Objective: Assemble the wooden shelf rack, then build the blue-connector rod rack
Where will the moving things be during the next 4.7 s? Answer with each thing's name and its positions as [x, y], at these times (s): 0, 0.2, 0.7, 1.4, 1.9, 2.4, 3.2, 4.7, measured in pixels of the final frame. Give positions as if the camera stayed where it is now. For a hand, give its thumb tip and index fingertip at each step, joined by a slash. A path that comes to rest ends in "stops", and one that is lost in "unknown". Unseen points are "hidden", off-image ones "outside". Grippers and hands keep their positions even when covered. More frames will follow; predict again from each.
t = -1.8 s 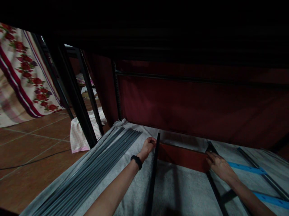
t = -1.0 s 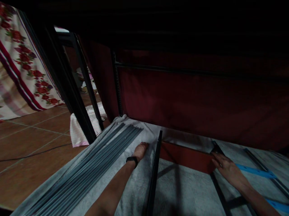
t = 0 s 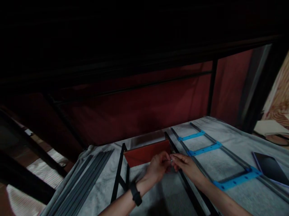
wooden shelf rack with black metal frame: [149, 163] [149, 163] [146, 159] stops
small metal screw: [171, 160] [180, 155] [179, 141] [173, 138] [173, 138] [173, 138] [173, 138] hidden
left hand: [171, 162]/[170, 163] [175, 155]/[175, 155] [170, 143]/[170, 141] stops
right hand: [172, 157]/[168, 159] [183, 153]/[180, 154] [181, 140]/[181, 141] [175, 137]/[175, 138] [174, 137]/[174, 138] [175, 136]/[174, 138] [174, 136]/[175, 138] [173, 137]/[173, 140]

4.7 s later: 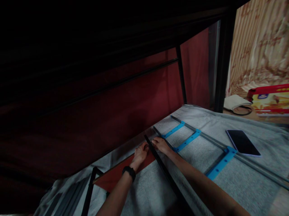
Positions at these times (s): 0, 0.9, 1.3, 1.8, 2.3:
left hand: [147, 148]/[150, 146] [148, 148]/[150, 145] [148, 148]/[150, 146] [147, 149]/[148, 140] [147, 149]/[149, 139]

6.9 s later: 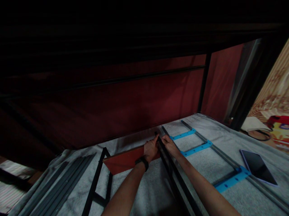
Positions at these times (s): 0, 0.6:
left hand: [157, 145]/[158, 135] [121, 147]/[119, 138]

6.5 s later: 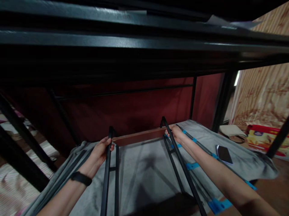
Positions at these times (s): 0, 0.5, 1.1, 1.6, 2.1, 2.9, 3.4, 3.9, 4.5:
wooden shelf rack with black metal frame: [141, 150] [181, 152] outside outside outside outside outside outside outside
left hand: [113, 141]/[112, 139] [129, 140]/[129, 132] unknown
right hand: [167, 125]/[168, 127] [232, 125]/[233, 128] unknown

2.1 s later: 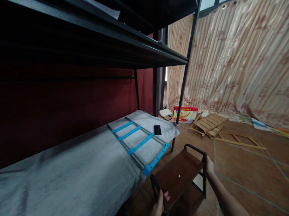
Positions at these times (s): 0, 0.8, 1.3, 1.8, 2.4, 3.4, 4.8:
wooden shelf rack with black metal frame: [180, 179] [180, 185] [194, 206] [193, 206] [190, 199] [177, 173] [173, 177]
left hand: [163, 189]/[171, 195] [176, 208]/[177, 211] [172, 211]/outside unknown
right hand: [203, 154]/[204, 160] [200, 154]/[197, 157] [215, 169]/[216, 172] [208, 169]/[210, 173] [201, 164]/[199, 164] [183, 148]/[184, 146] [173, 161]/[172, 164]

